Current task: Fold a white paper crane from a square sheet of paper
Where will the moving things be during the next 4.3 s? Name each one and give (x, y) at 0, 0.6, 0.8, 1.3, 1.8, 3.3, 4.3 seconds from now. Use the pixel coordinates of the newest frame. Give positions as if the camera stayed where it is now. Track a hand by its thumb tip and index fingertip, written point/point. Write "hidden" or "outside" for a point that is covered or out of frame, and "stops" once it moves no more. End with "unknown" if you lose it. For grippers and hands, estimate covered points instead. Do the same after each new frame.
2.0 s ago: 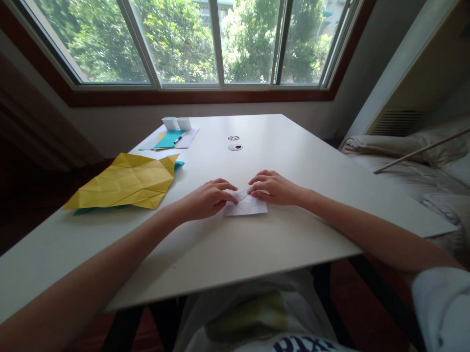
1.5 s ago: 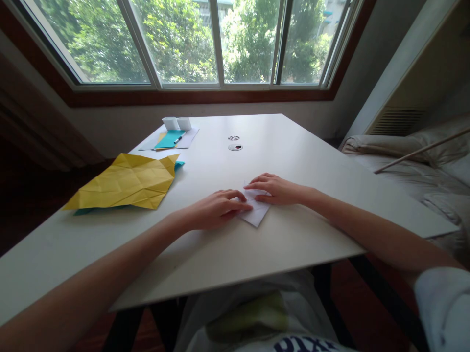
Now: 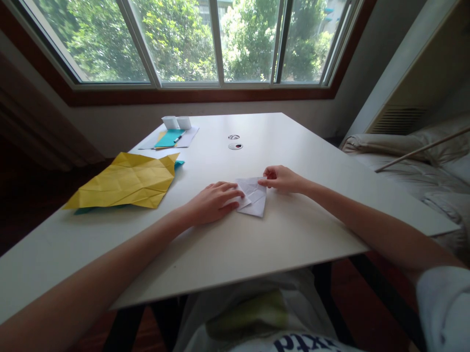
white folded origami paper: (252, 197) (252, 198) (252, 198) (251, 201) (251, 202) (257, 207) (258, 206)
left hand: (238, 203)/(245, 198) (238, 203)/(245, 198) (238, 203)/(245, 197) (238, 203)/(245, 198) (239, 203)/(247, 198) (240, 209)/(258, 211) (242, 208)/(260, 211)
right hand: (257, 183)/(264, 183) (257, 189)/(262, 184) (257, 189)/(259, 183) (257, 197)/(253, 195) (258, 201)/(253, 202) (253, 182)/(258, 180) (260, 182)/(257, 182)

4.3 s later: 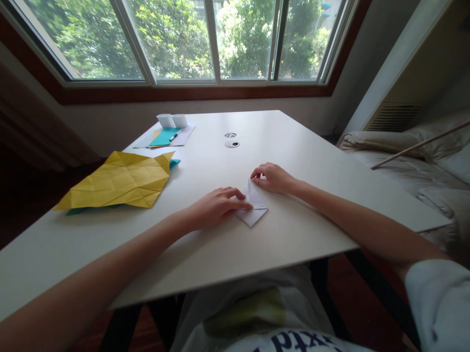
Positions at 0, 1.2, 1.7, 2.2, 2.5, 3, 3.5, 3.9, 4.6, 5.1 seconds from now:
white folded origami paper: (252, 204) (239, 196) (237, 194) (238, 191) stops
left hand: (235, 206)/(254, 209) (228, 198)/(241, 197) (231, 211)/(233, 203) (231, 199)/(233, 201) (232, 194)/(233, 195) (230, 194)/(236, 197) (223, 202)/(241, 202) (223, 202)/(241, 201) (224, 202)/(240, 204) (218, 201)/(237, 203)
right hand: (254, 180)/(252, 180) (250, 205)/(244, 197) (248, 200)/(244, 198) (246, 202)/(245, 197) (244, 191)/(247, 194) (245, 192)/(240, 192) (245, 192)/(236, 190) (242, 192)/(237, 189) (247, 195)/(237, 190) (251, 194)/(238, 190)

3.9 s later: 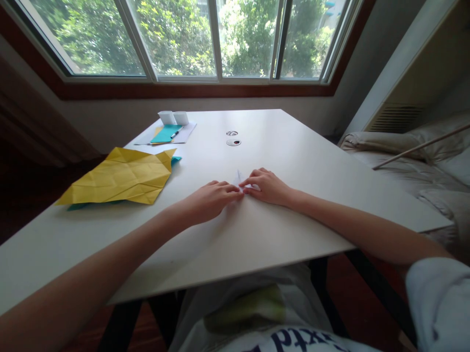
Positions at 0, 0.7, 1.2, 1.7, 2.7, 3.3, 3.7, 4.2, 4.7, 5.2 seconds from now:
left hand: (226, 199)/(243, 198) (226, 199)/(243, 201) (221, 198)/(240, 200) (215, 197)/(234, 202) (220, 194)/(231, 186) (220, 200)/(236, 204) (227, 198)/(232, 199) (233, 198)/(243, 193) (226, 196)/(225, 191) (226, 201)/(231, 193)
right hand: (245, 190)/(239, 187) (250, 192)/(239, 188) (254, 192)/(240, 187) (254, 192)/(239, 187) (256, 193)/(245, 187) (258, 197)/(249, 202) (251, 196)/(246, 190) (255, 183)/(243, 177) (257, 184)/(249, 185) (256, 185)/(250, 182)

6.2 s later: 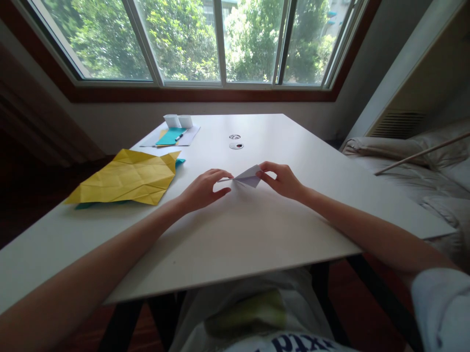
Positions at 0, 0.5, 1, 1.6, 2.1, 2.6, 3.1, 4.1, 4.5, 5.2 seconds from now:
white folded origami paper: (245, 179) (244, 172) (241, 176) (243, 185) (247, 190) (246, 190) (246, 190) (247, 192) (246, 192) (247, 185)
left hand: (230, 190)/(234, 179) (233, 188)/(234, 183) (227, 184)/(228, 186) (240, 207)/(247, 196) (233, 201)/(239, 193) (233, 198)/(237, 192) (233, 200)/(237, 191) (228, 190)/(236, 185) (230, 184)/(234, 184) (233, 179)/(229, 187)
right hand: (258, 173)/(256, 176) (262, 167)/(262, 166) (263, 170)/(261, 158) (257, 194)/(253, 191) (263, 202)/(255, 189) (262, 193)/(255, 187) (262, 187)/(255, 189) (262, 188)/(250, 184) (258, 182)/(254, 182) (256, 176)/(262, 184)

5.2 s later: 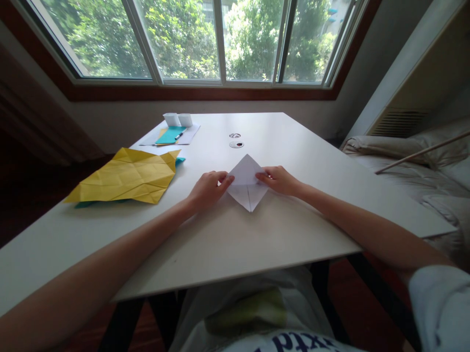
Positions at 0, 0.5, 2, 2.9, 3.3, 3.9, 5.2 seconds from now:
left hand: (233, 177)/(229, 186) (226, 173)/(224, 184) (235, 175)/(232, 179) (241, 181)/(239, 181) (237, 181)/(237, 179) (235, 187)/(233, 183) (235, 187)/(230, 189)
right hand: (256, 174)/(262, 183) (258, 174)/(263, 183) (257, 174)/(266, 184) (255, 175)/(266, 184) (256, 174)/(267, 184) (256, 176)/(261, 184) (258, 185)/(256, 183)

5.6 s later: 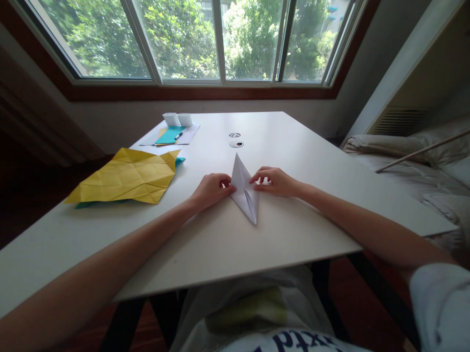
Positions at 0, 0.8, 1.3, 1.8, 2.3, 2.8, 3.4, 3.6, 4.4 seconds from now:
white folded origami paper: (244, 190) (245, 195) (246, 196) (246, 196) (250, 196) (256, 197) (258, 199) (258, 198) (246, 189)
left hand: (236, 188)/(231, 189) (236, 188)/(239, 188) (243, 200)/(239, 189) (250, 220)/(243, 187) (252, 225)/(249, 190) (252, 227)/(261, 204) (253, 229)/(263, 205) (253, 229)/(263, 205) (237, 201)/(237, 191)
right hand: (255, 188)/(251, 185) (253, 193)/(247, 188) (251, 200)/(249, 189) (251, 214)/(247, 189) (257, 213)/(251, 190) (259, 192)/(244, 177) (258, 193)/(247, 179) (258, 187)/(250, 174) (262, 191)/(258, 186)

